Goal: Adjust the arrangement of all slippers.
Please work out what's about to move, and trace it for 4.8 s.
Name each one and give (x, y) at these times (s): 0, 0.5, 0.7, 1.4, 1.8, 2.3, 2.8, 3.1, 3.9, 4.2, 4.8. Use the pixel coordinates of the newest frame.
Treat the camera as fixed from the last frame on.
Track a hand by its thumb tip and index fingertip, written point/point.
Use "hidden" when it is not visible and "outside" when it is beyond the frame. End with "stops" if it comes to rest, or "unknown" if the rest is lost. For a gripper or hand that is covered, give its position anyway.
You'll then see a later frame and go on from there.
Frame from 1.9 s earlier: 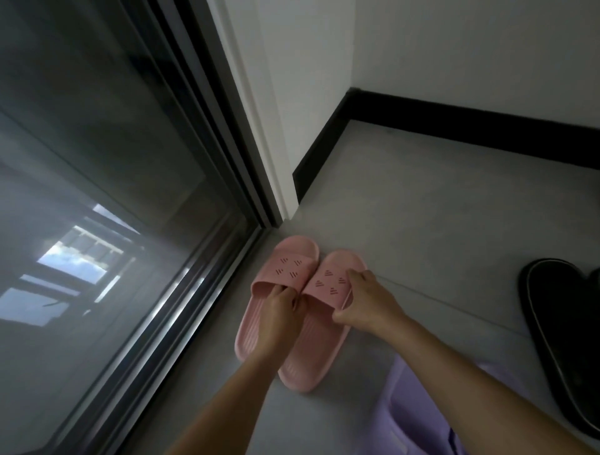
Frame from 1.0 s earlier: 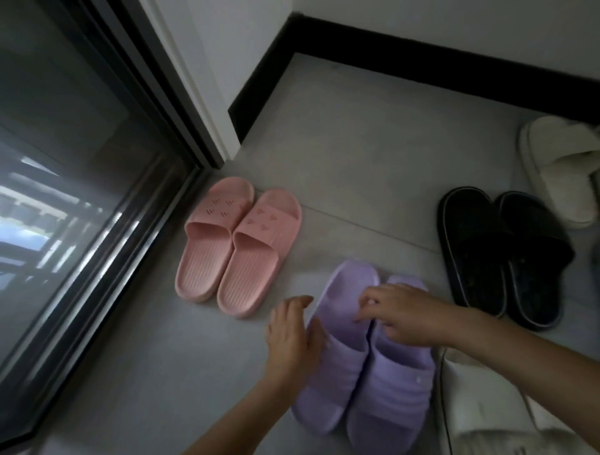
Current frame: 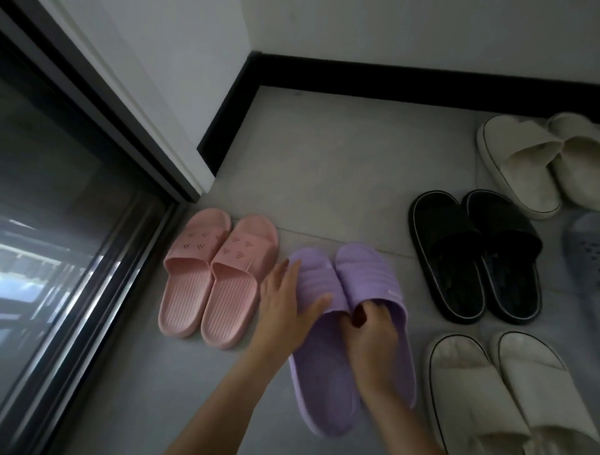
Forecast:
pink slipper: (193, 272) (193, 272) (193, 272) (193, 272) (193, 272) (193, 272) (196, 274) (187, 281) (218, 288) stops
pink slipper: (239, 280) (239, 280) (239, 280) (239, 280) (239, 280) (239, 280) (238, 282) (231, 292) stops
purple slipper: (321, 338) (299, 306) (298, 305) (294, 306) (292, 311) (290, 314) (290, 314) (290, 314) (287, 313) (286, 304) (286, 304)
purple slipper: (377, 324) (351, 320) (350, 320) (345, 325) (345, 327) (342, 322) (342, 322) (342, 322) (338, 330) (342, 324) (342, 324)
black slipper with white trim: (503, 255) (503, 255) (503, 255) (503, 255) (503, 255) (503, 255) (503, 255) (503, 255) (503, 255) (503, 255) (523, 255)
white slipper with black trim: (471, 403) (471, 403) (471, 403) (471, 403) (471, 403) (471, 403) (471, 403) (471, 403) (471, 403) (471, 403) (493, 424)
white slipper with black trim: (546, 399) (546, 399) (546, 399) (546, 399) (546, 399) (546, 399) (546, 399) (546, 399) (546, 399) (546, 399) (561, 433)
left hand: (323, 298)/(296, 260) (281, 290)/(286, 254) (287, 289)/(287, 253) (272, 291)/(281, 249) (270, 296)/(279, 254) (252, 273)/(243, 248) (222, 234)/(224, 230) (216, 245)/(219, 236) (310, 315)/(313, 254) (391, 331)/(390, 255) (505, 286)/(470, 262)
right hand: (343, 311)/(351, 302) (315, 300)/(322, 301) (345, 315)/(362, 309) (361, 325)/(377, 276) (360, 324)/(377, 276) (300, 319)/(339, 247) (240, 270)/(248, 242) (232, 284)/(242, 253) (315, 316)/(344, 254) (420, 320)/(450, 271) (512, 438)/(518, 433)

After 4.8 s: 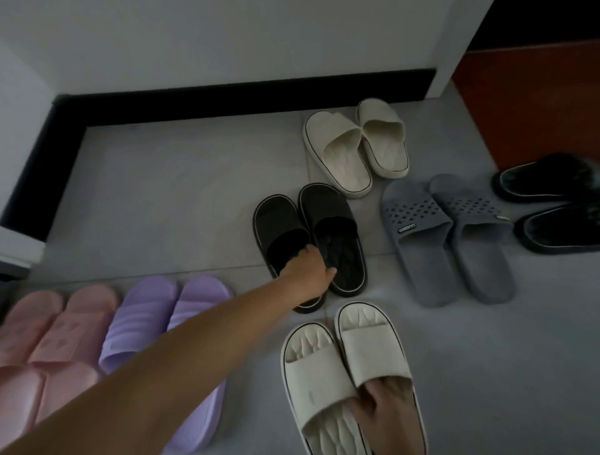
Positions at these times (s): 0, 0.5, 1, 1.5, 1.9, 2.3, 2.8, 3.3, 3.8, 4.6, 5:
black slipper with white trim: (287, 251) (292, 280) (272, 356) (271, 353) (274, 356) (272, 353) stops
black slipper with white trim: (333, 238) (345, 269) (329, 346) (327, 341) stops
white slipper with black trim: (321, 399) (431, 371) (409, 366) (410, 373) (411, 380) (411, 380) (411, 380) (420, 373) (426, 374) (404, 375) (406, 351)
white slipper with black trim: (380, 380) (492, 355) (467, 349) (468, 356) (473, 361) (473, 361) (473, 361) (473, 361) (481, 362) (465, 366) (453, 334)
gray perforated slipper: (419, 241) (419, 241) (419, 241) (419, 241) (419, 241) (419, 241) (419, 241) (419, 241) (418, 236) (486, 223) (590, 321)
gray perforated slipper: (473, 236) (473, 236) (473, 236) (473, 236) (473, 236) (473, 236) (473, 236) (471, 230) (472, 231) (546, 206) outside
left hand: (334, 266)/(309, 252) (322, 258)/(310, 277) (305, 333)/(289, 353) (307, 330)/(287, 346) (320, 324)/(294, 293) (305, 342)/(275, 283) (339, 330)/(308, 264) (451, 344)/(403, 274) (480, 359)/(420, 289) (451, 365)/(428, 318) (433, 310)/(415, 269)
right hand: (352, 399)/(360, 391) (457, 362)/(468, 372) (435, 356)/(452, 374) (433, 365)/(451, 382) (366, 342)/(374, 330) (329, 328)/(326, 280) (338, 326)/(350, 276) (441, 244)/(452, 244) (439, 238)/(458, 234) (509, 207)/(516, 224) outside

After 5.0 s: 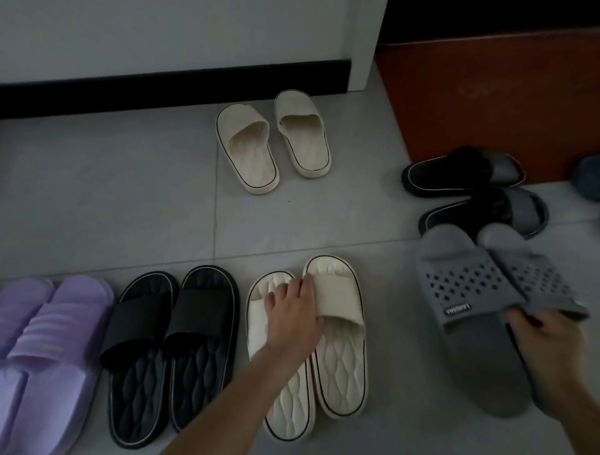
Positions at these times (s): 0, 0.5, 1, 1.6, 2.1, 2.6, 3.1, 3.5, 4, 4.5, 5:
white slipper with black trim: (280, 355) (281, 352) (278, 344) (275, 341) (274, 329) stops
gray perforated slipper: (473, 319) (463, 335) (463, 335) (463, 335) (463, 335) (480, 336) (421, 334) (412, 333) (411, 335) (399, 326) (399, 326)
gray perforated slipper: (539, 305) (519, 334) (519, 334) (519, 334) (519, 334) (548, 338) (489, 332) (474, 330) (470, 330) (462, 304) (462, 304)
left hand: (318, 310)/(306, 268) (304, 340)/(285, 283) (305, 327)/(278, 272) (303, 324)/(279, 268) (345, 317)/(318, 248) (510, 346)/(477, 268) (428, 320)/(428, 272) (420, 320)/(415, 270) (424, 330)/(413, 270) (348, 175)/(320, 131) (286, 202)/(276, 179)
right hand: (503, 305)/(519, 325) (432, 330)/(449, 331) (335, 321)/(323, 273) (329, 318)/(317, 270) (340, 332)/(332, 264) (535, 350)/(520, 264) (469, 330)/(450, 272) (456, 325)/(437, 266) (452, 328)/(437, 263) (354, 214)/(352, 158) (298, 198)/(294, 179)

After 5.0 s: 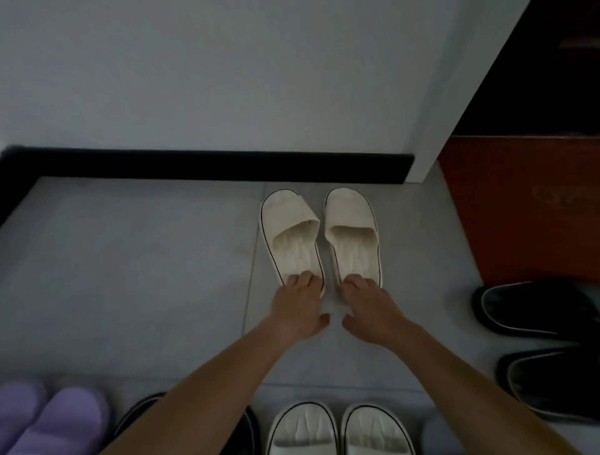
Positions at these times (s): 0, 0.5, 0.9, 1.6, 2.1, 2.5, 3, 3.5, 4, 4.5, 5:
white slipper with black trim: (292, 240) (298, 282) (298, 283) outside outside outside outside outside outside outside outside
white slipper with black trim: (353, 239) (361, 289) (357, 279) outside outside outside outside outside outside outside outside
black slipper with white trim: (539, 308) (539, 308) (539, 308) (539, 308) (539, 308) (539, 308) (539, 308) (539, 308) (539, 308) (539, 308) (544, 295)
black slipper with white trim: (553, 380) (553, 380) (553, 380) (553, 380) (553, 380) (553, 380) (553, 380) (553, 380) (553, 380) (553, 380) (577, 358)
left hand: (329, 314)/(318, 282) (318, 288)/(312, 261) (311, 287)/(313, 265) outside outside outside outside outside outside outside (575, 314)/(567, 314)
right hand: (344, 313)/(340, 286) (327, 292)/(336, 278) (326, 260)/(334, 276) outside outside outside outside outside outside outside outside

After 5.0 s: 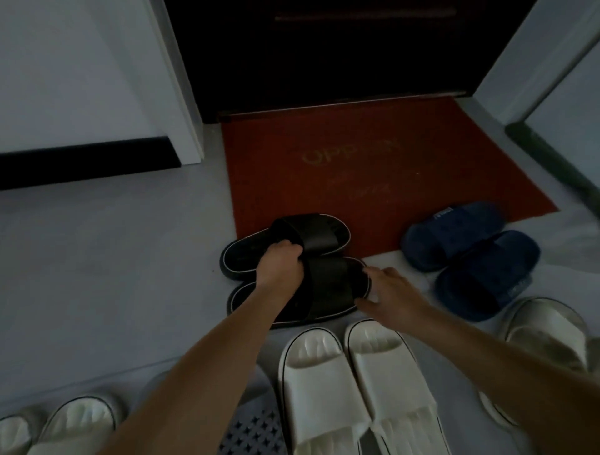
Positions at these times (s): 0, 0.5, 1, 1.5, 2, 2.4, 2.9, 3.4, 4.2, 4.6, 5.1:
black slipper with white trim: (284, 244) (498, 208) outside outside stops
black slipper with white trim: (302, 292) (579, 253) outside outside stops
beige slipper with black trim: (539, 352) (539, 352) (539, 352) (539, 352) (520, 352) (518, 370) (491, 385) (549, 391) (492, 389) (504, 390) (532, 372)
beige slipper with black trim: (576, 419) (576, 419) (576, 419) (576, 419) (577, 414) (580, 413) (537, 391) (557, 387) (523, 371) (525, 370) (523, 364)
navy blue slipper: (453, 235) (453, 235) (453, 235) (453, 235) (453, 235) (453, 235) (445, 204) (440, 204) stops
navy blue slipper: (487, 274) (487, 274) (487, 274) (487, 274) (487, 274) (496, 272) (471, 243) stops
left hand: (294, 254)/(295, 256) (558, 207)/(562, 218) outside (550, 275)/(525, 260) outside/(547, 372) (572, 400)/(538, 392) (538, 382)/(511, 389) (586, 375)/(539, 364) (488, 373)/(446, 312) (502, 375)/(447, 312) outside/(540, 270)
right hand: (355, 300)/(359, 271) outside/(594, 199) outside (583, 250)/(561, 241) (560, 320)/(558, 307) (509, 280)/(536, 281) (472, 250)/(495, 256) (585, 383)/(511, 314) (519, 368)/(468, 310) (512, 369)/(466, 306) (590, 324)/(557, 273)

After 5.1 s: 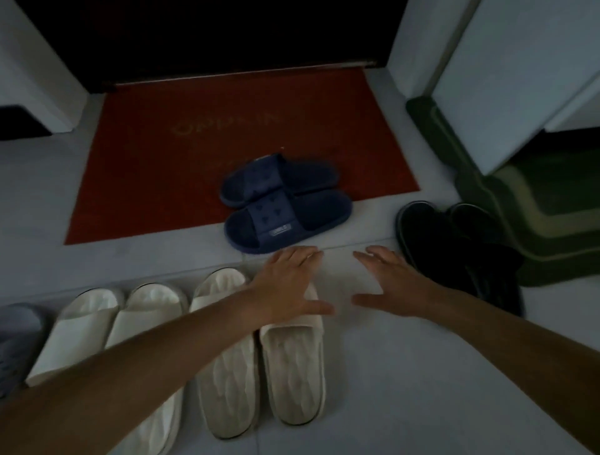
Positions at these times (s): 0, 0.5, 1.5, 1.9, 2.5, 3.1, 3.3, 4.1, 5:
black slipper with white trim: (436, 258) (441, 266) (366, 331) (360, 327) (355, 308) stops
black slipper with white trim: (489, 261) (499, 267) (431, 318) (419, 316) (407, 316) stops
navy blue slipper: (278, 180) (278, 180) (278, 180) (278, 180) (278, 180) (284, 183) (303, 174) (554, 287) (532, 293)
navy blue slipper: (288, 220) (288, 220) (288, 220) (288, 220) (288, 220) (296, 227) (309, 226) (486, 307) (475, 314)
left hand: (337, 310)/(322, 246) (437, 279)/(418, 235) (369, 309)/(374, 264) (359, 304)/(364, 260) (327, 238)/(300, 207) (286, 229)/(251, 193) (295, 232)/(264, 189) (511, 306)/(477, 251) (479, 297)/(480, 259)
right hand: (349, 300)/(355, 251) (505, 260)/(527, 242) (426, 305)/(405, 263) (414, 303)/(396, 257) (339, 230)/(336, 203) (289, 194)/(281, 187) (302, 190)/(297, 184) (519, 281)/(538, 288) (511, 299)/(519, 304)

